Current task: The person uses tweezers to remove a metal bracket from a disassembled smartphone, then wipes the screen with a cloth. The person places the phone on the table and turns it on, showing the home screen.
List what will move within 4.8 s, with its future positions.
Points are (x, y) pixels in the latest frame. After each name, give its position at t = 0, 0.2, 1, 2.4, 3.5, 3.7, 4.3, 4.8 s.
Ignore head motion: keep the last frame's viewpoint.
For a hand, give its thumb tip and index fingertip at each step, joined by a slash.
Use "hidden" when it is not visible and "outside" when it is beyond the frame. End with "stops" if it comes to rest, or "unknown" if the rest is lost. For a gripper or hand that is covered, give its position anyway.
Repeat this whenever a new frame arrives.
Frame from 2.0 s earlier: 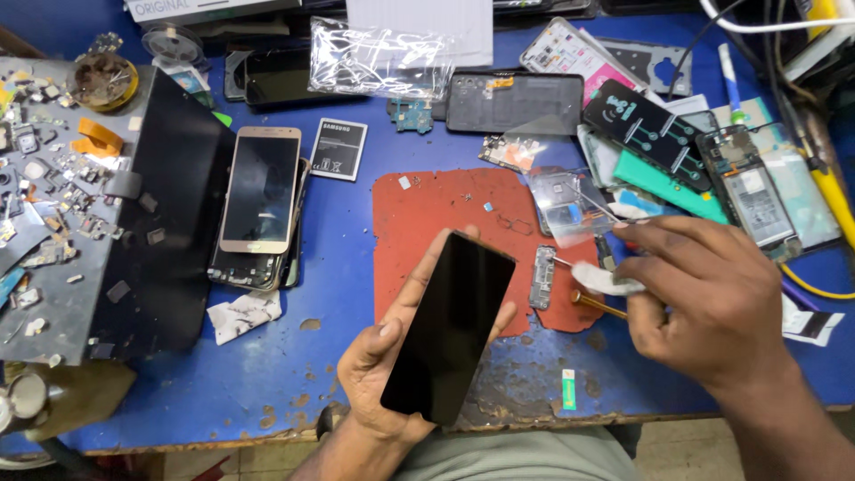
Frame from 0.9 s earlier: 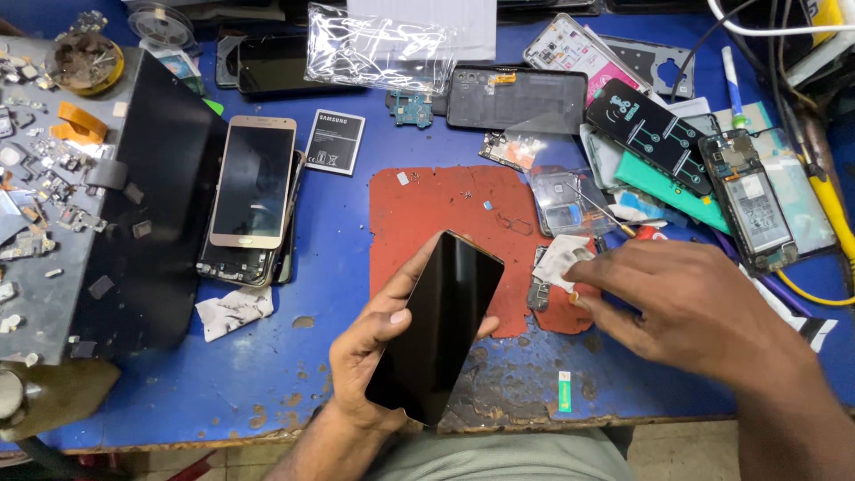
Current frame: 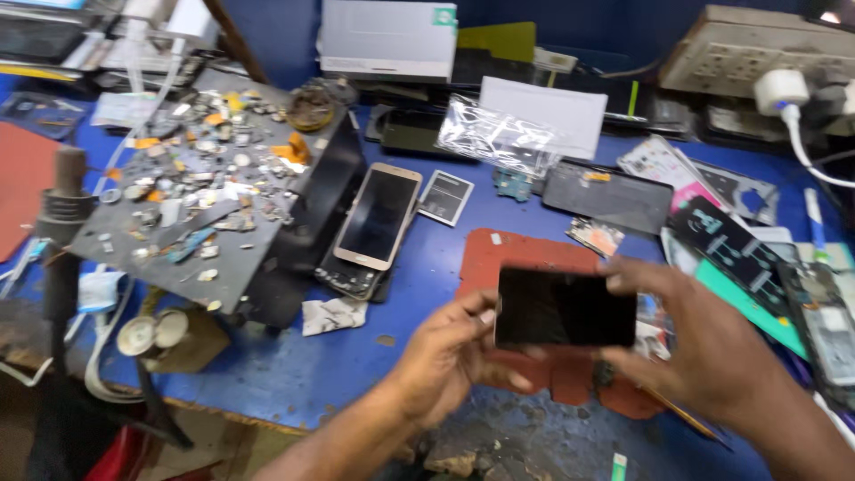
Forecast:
black phone display panel: (566, 309) (577, 196) (514, 122) hidden (520, 142) stops
black smartphone with blue frame: (425, 132) (425, 132) (425, 132) (433, 92) (514, 364) (517, 364) (525, 366) (532, 362)
small white cleaning cloth: (651, 339) (651, 339) (651, 339) (651, 339) (630, 349) (626, 359) (733, 438) (695, 320)
left hand: (489, 309)/(522, 292) (493, 286)/(511, 281) (514, 332)/(511, 318) (495, 332)/(510, 305) (433, 364)/(442, 336) (466, 400)/(471, 335) (490, 407)/(507, 321) (495, 395)/(498, 314)
right hand: (614, 361)/(631, 289) (597, 260)/(635, 179) (541, 161)/(547, 92) (443, 110)/(438, 65) (674, 353)/(648, 322) (653, 375)/(633, 345) (777, 454)/(786, 433) (764, 333)/(762, 317)

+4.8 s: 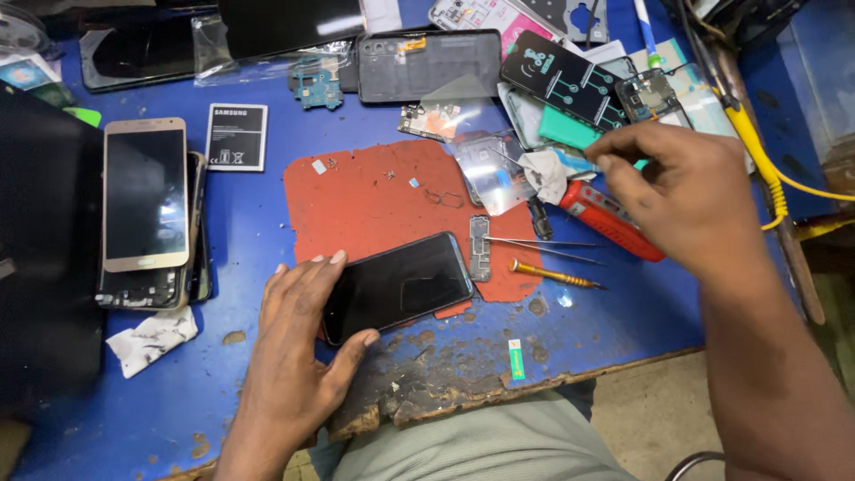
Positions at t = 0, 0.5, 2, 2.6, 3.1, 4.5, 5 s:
small white cleaning cloth: (545, 174) (536, 209) (438, 257) (427, 230) (414, 238) (340, 297) (339, 330)
left hand: (372, 334)/(335, 253) (366, 329)/(342, 274) (378, 359)/(323, 269) (369, 360)/(314, 275) (370, 360)/(311, 272) (369, 358)/(308, 267) (353, 360)/(310, 268)
right hand: (608, 163)/(604, 146) (572, 190)/(573, 160) (470, 271)/(459, 256) (467, 260)/(440, 228) (457, 275)/(424, 242) (393, 335)/(354, 302) (396, 365)/(360, 336)

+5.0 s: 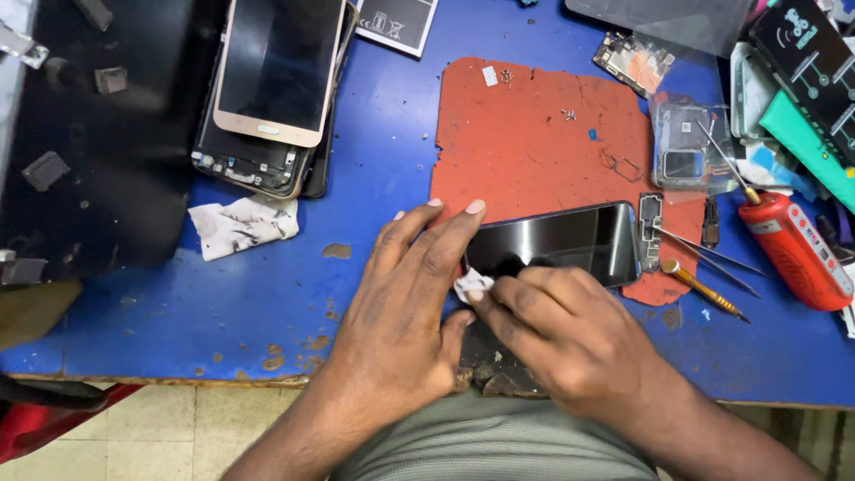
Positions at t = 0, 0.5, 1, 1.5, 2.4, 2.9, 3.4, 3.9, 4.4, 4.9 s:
black smartphone with blue frame: (550, 257) (552, 255) (542, 246) (544, 247) (550, 237) (531, 254) (531, 251) (541, 250) (543, 252) (535, 252)
small white cleaning cloth: (473, 285) (523, 289) (501, 271) (480, 268) (463, 230) (604, 180) (621, 243) (481, 298) (503, 269) (589, 183)
left hand: (462, 316)/(474, 205) (465, 316)/(472, 206) (475, 316)/(463, 207) (469, 322)/(470, 220) (470, 314)/(457, 195) (474, 330)/(456, 210) (473, 329)/(456, 210) (465, 327)/(464, 212) (476, 333)/(468, 215) (479, 331)/(467, 212)
right hand: (512, 338)/(485, 296) (561, 330)/(535, 295) (529, 322)/(517, 284) (523, 336)/(512, 297) (491, 301)/(474, 245) (620, 249)/(608, 190) (641, 303)/(623, 254) (500, 364)/(493, 321) (526, 334)/(511, 279) (602, 258)/(584, 197)

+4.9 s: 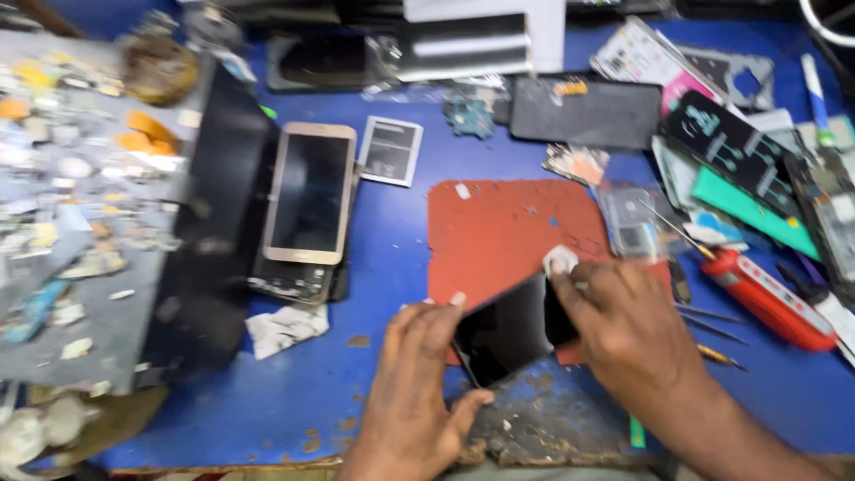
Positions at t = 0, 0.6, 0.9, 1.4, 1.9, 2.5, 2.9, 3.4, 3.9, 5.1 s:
small white cleaning cloth: (560, 261) (463, 318) (470, 334) (517, 350) (583, 305) (526, 357) (525, 369) (513, 388) (521, 416) (534, 378)
left hand: (487, 401)/(455, 299) (481, 396)/(449, 291) (486, 399)/(453, 293) (484, 401)/(456, 297) (485, 377)/(456, 310) (494, 367)/(498, 360) (496, 360)/(503, 356) (496, 371)/(498, 365) (522, 384)/(520, 375) (521, 390)/(524, 354)
right hand: (586, 322)/(558, 273) (493, 375)/(461, 325) (505, 395)/(474, 347) (558, 408)/(527, 366) (626, 337)/(602, 306) (560, 352)/(544, 330) (549, 377)/(527, 338) (539, 407)/(527, 388) (554, 423)/(526, 387) (561, 380)/(559, 354)

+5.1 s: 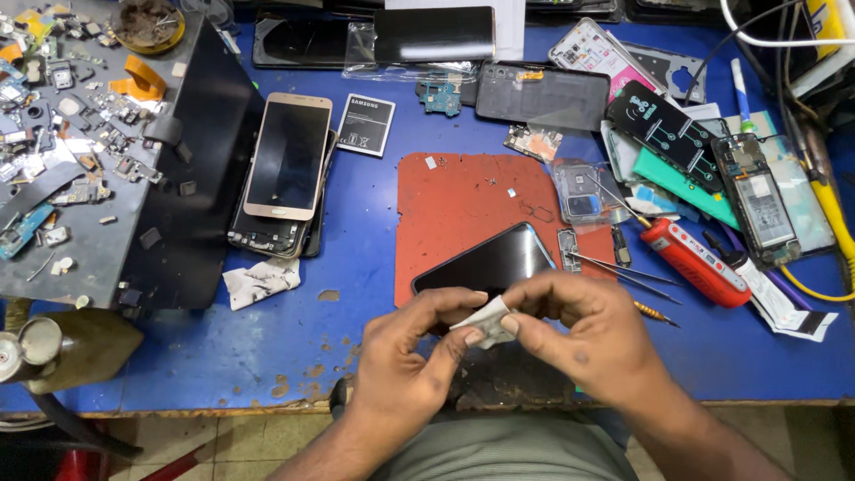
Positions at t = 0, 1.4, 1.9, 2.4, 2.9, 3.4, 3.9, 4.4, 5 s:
small white cleaning cloth: (486, 323) (488, 340) (494, 344) (491, 338) (491, 319) (499, 332) (496, 343) (527, 250) (518, 230)
left hand: (473, 332)/(477, 300) (468, 326)/(477, 329) (484, 333)/(477, 336) (481, 335)/(481, 327) (478, 326)/(474, 318) (481, 332)/(483, 332) (480, 332)/(488, 340) (425, 322)/(409, 294) (447, 351)/(415, 270)
right hand: (511, 327)/(510, 304) (513, 338)/(499, 315) (504, 341)/(482, 315) (507, 325)/(511, 312) (505, 325)/(498, 308) (521, 322)/(499, 313) (511, 344)/(487, 328) (538, 267)/(531, 248) (519, 236)/(526, 222)

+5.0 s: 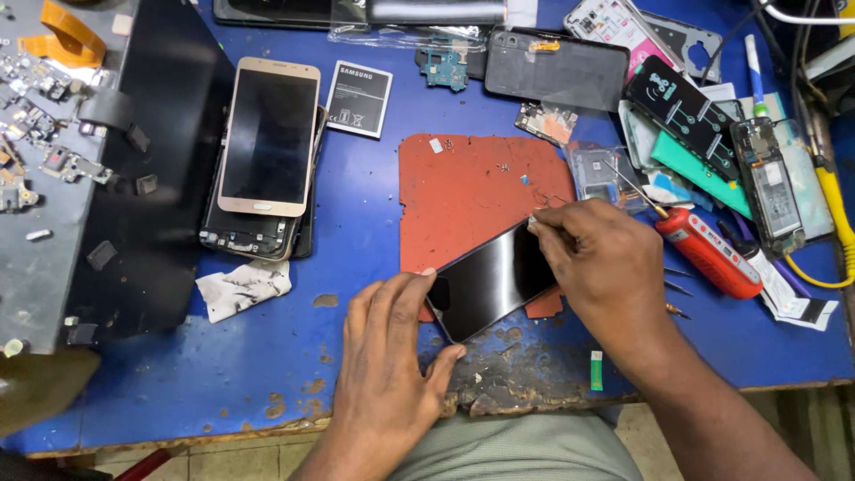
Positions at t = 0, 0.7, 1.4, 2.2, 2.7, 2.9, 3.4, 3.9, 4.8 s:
small white cleaning cloth: (533, 222) (444, 270) (441, 291) (437, 314) hidden hidden hidden (528, 285) (498, 289)
left hand: (458, 353)/(425, 269) (456, 350)/(421, 266) (452, 352)/(413, 264) (451, 352)/(415, 265) (454, 357)/(423, 267) (462, 359)/(424, 263) (461, 350)/(426, 259) (444, 349)/(423, 248) (446, 350)/(423, 248)
right hand: (535, 228)/(542, 213) (449, 286)/(449, 267) (440, 300)/(424, 287) (465, 326)/(445, 314) (480, 348)/(454, 347) (489, 345)/(470, 338) (578, 303)/(558, 292) (566, 293)/(545, 291) (546, 297)/(517, 294)

